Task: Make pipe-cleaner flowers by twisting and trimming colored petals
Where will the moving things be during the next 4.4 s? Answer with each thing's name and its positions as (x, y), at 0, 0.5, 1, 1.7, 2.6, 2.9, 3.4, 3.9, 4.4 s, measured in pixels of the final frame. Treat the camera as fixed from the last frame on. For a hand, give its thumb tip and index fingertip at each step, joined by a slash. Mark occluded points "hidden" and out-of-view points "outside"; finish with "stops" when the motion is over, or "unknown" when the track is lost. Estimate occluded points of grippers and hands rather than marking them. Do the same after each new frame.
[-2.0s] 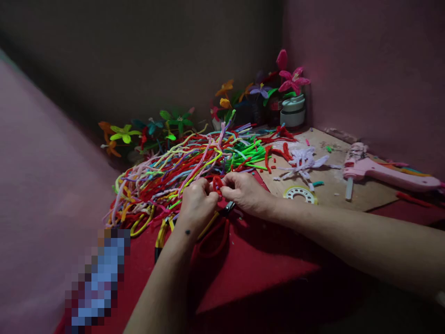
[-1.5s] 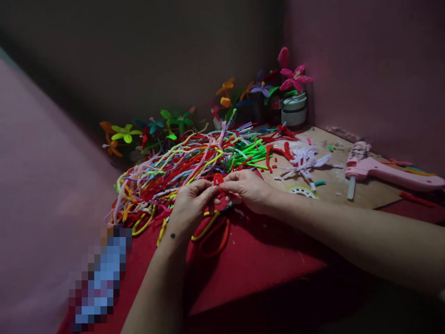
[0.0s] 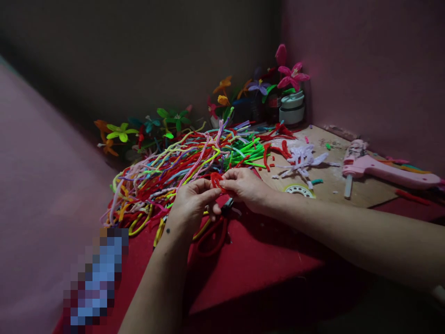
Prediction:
red pipe-cleaner petal: (216, 180) (216, 184) (215, 178) (214, 179) (210, 180) (207, 185) (213, 191) (223, 166) (223, 173)
left hand: (223, 189)/(219, 192) (223, 196)/(221, 201) (223, 190)/(217, 191) (219, 192)/(218, 191) (215, 193)/(207, 198) (209, 189)/(213, 184) (214, 186)/(213, 188) (224, 190)/(223, 182) (229, 193)/(228, 199)
right hand: (219, 185)/(224, 186) (217, 189)/(222, 192) (218, 184)/(221, 189) (218, 192)/(212, 188) (212, 187)/(221, 199) (210, 197)/(220, 202) (213, 200)/(220, 210) (218, 171)/(216, 175) (218, 180)/(215, 181)

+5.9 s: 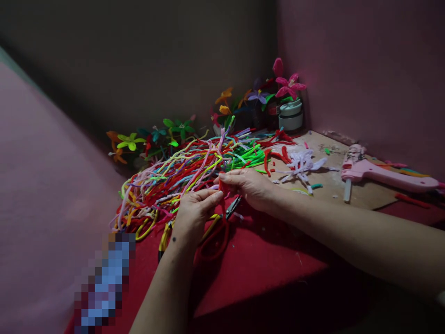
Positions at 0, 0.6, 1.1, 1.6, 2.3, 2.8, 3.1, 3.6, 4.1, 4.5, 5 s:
red pipe-cleaner petal: (222, 186) (224, 186) (224, 181) (217, 179) (211, 195) (213, 199) (217, 182) (217, 180) (215, 196) (214, 200) (214, 202)
left hand: (225, 194)/(226, 199) (228, 193)/(228, 194) (227, 195)/(225, 203) (214, 189)/(211, 184) (219, 193)/(217, 199) (215, 191)/(214, 197) (223, 197)/(219, 208) (222, 196)/(224, 201) (215, 189)/(214, 196) (219, 191)/(216, 194) (217, 190)/(213, 203)
right hand: (219, 176)/(220, 184) (221, 177)/(224, 185) (219, 188)/(228, 193) (217, 190)/(218, 196) (217, 204)/(221, 213) (214, 204)/(221, 211) (215, 190)/(225, 196) (217, 190)/(225, 197) (217, 201)/(217, 210) (221, 199)/(223, 209) (216, 205)/(225, 214)

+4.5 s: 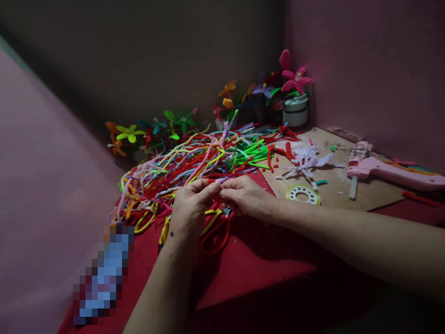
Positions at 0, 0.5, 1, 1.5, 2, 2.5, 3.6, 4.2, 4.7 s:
red pipe-cleaner petal: (217, 193) (216, 196) (216, 191) (216, 197) (219, 198) (226, 174) (231, 173) (234, 170) (233, 166)
left hand: (222, 184)/(219, 188) (220, 184)/(215, 196) (211, 176)/(215, 185) (219, 187)/(214, 197) (225, 186)/(221, 193) (222, 183)/(220, 188) (224, 182)/(221, 192) (233, 189)/(231, 198) (234, 188)/(226, 198)
right hand: (223, 192)/(226, 203) (218, 199)/(228, 208) (218, 201)/(228, 208) (218, 207)/(227, 213) (222, 203)/(228, 210) (227, 182)/(235, 186) (222, 182)/(228, 186) (223, 178)/(231, 185) (223, 171)/(231, 181)

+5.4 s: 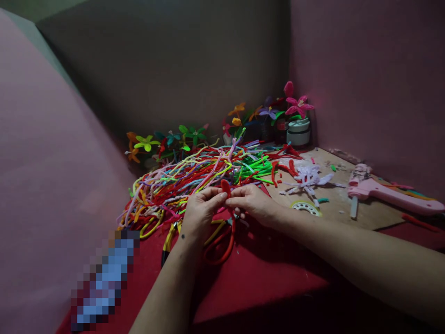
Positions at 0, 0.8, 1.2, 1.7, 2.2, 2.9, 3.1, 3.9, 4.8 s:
red pipe-cleaner petal: (226, 188) (228, 194) (229, 198) (228, 199) (225, 196) (226, 196) (227, 198) hidden (223, 199)
left hand: (227, 195)/(226, 196) (230, 198)/(231, 202) (230, 205)/(231, 198) (229, 195)/(226, 201) (232, 198)/(232, 202) (223, 187)/(226, 194) (225, 194)/(228, 194) (230, 199)/(226, 210) (221, 187)/(222, 198)
right hand: (228, 204)/(231, 209) (231, 206)/(234, 209) (233, 209)/(235, 212) (229, 208)/(236, 212) (230, 210)/(235, 214) (228, 207)/(236, 213) (226, 209)/(234, 212) (223, 213)/(231, 219) (226, 208)/(230, 213)

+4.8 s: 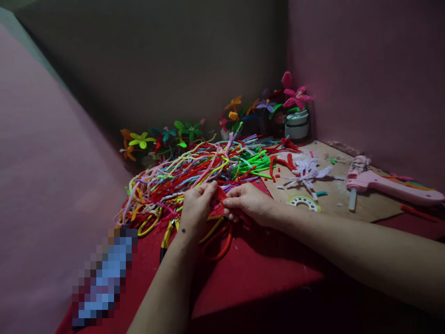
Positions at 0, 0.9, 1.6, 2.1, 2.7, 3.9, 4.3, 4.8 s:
red pipe-cleaner petal: (220, 195) (235, 174) (234, 170) (229, 182) (229, 184) (230, 182) (232, 183) (251, 146)
scissors with red and yellow handles: (219, 230) (219, 230) (186, 248) (216, 223) (217, 228) (213, 233) stops
left hand: (218, 183)/(219, 194) (221, 200)/(218, 203) (201, 244)/(197, 230) (215, 225)/(219, 199) (213, 224)/(215, 213) (236, 203)/(232, 210) (233, 207)/(226, 216) (250, 162)/(246, 173)
right hand: (223, 204)/(227, 209) (232, 183)/(235, 183) (234, 178)/(239, 179) (231, 195)/(234, 192) (227, 199)/(234, 193) (226, 187)/(231, 191) (227, 187)/(233, 193) (226, 194)/(227, 197)

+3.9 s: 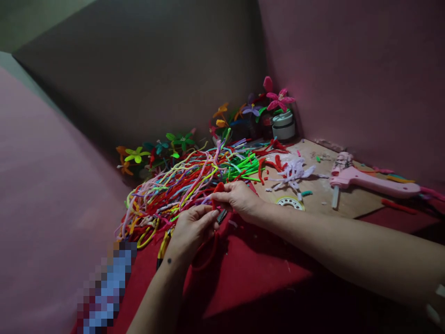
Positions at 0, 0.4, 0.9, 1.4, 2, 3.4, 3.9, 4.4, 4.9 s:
red pipe-cleaner petal: (219, 190) (221, 190) (236, 153) (260, 168) stops
long red pipe cleaner: hidden hidden hidden hidden hidden hidden (195, 188) (227, 189) (225, 204)
left hand: (221, 211)/(219, 218) (219, 215)/(214, 225) (231, 171)/(229, 181) (251, 156)/(246, 169) (177, 189)/(178, 188) (173, 182)/(173, 185) (189, 216)/(187, 224) (215, 229)/(221, 237) (208, 233)/(212, 241)

